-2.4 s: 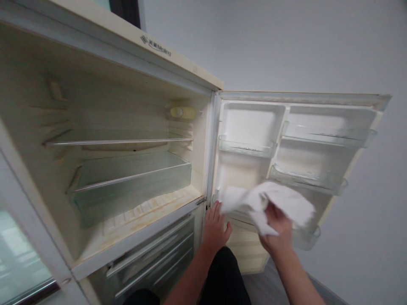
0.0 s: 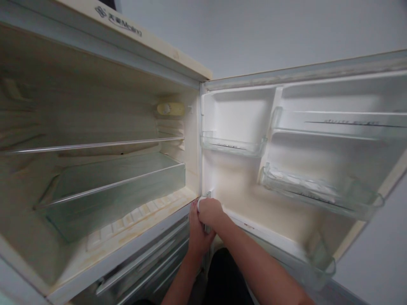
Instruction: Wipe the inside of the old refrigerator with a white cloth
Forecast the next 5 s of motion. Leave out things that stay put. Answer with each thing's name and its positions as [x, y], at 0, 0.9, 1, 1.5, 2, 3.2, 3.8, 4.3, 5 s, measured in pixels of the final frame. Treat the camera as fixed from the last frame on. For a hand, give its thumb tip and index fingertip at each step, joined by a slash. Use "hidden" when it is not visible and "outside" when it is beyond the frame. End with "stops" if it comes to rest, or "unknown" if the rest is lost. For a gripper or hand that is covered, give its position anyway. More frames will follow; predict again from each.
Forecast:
white cloth: [202, 203] [294, 242] [280, 239] [230, 188] [222, 170] [229, 197] [231, 229] hidden hidden
upper refrigerator door with clear shelves: [270, 165] [279, 164] [279, 164] [278, 166] [276, 169] [278, 169] [278, 168] [277, 166] [273, 168]
left hand: [216, 223]/[197, 203] [212, 208]/[205, 189] [211, 209]/[205, 190] [211, 209]/[205, 190] [211, 210]/[205, 190] [211, 211]/[206, 191] [212, 202]/[204, 189] [208, 204]/[210, 190] [210, 203]/[210, 191]
right hand: [200, 209]/[201, 210] [301, 251]/[304, 259] [290, 242]/[291, 250] [241, 183]/[234, 177] [229, 166]/[229, 162] [234, 199]/[231, 198] [214, 242]/[214, 231] unknown

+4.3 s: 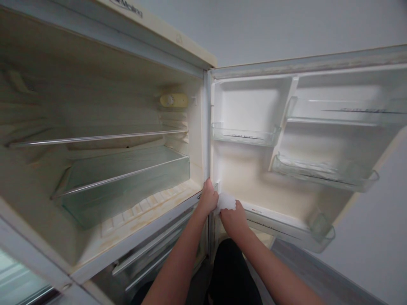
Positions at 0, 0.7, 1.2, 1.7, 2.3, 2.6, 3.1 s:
white cloth: hidden hidden [216, 205] [223, 209] [272, 224] [272, 224] [303, 234]

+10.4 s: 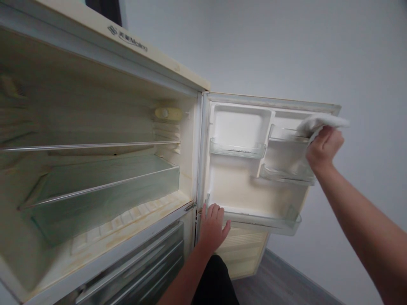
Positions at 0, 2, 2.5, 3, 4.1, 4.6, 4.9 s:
white cloth: [320, 125] [279, 159] [275, 161] stops
right hand: [325, 128]/[308, 132] [274, 165]/[275, 167] [271, 169]/[274, 168] [277, 171]/[276, 170] [272, 170]/[265, 168] stops

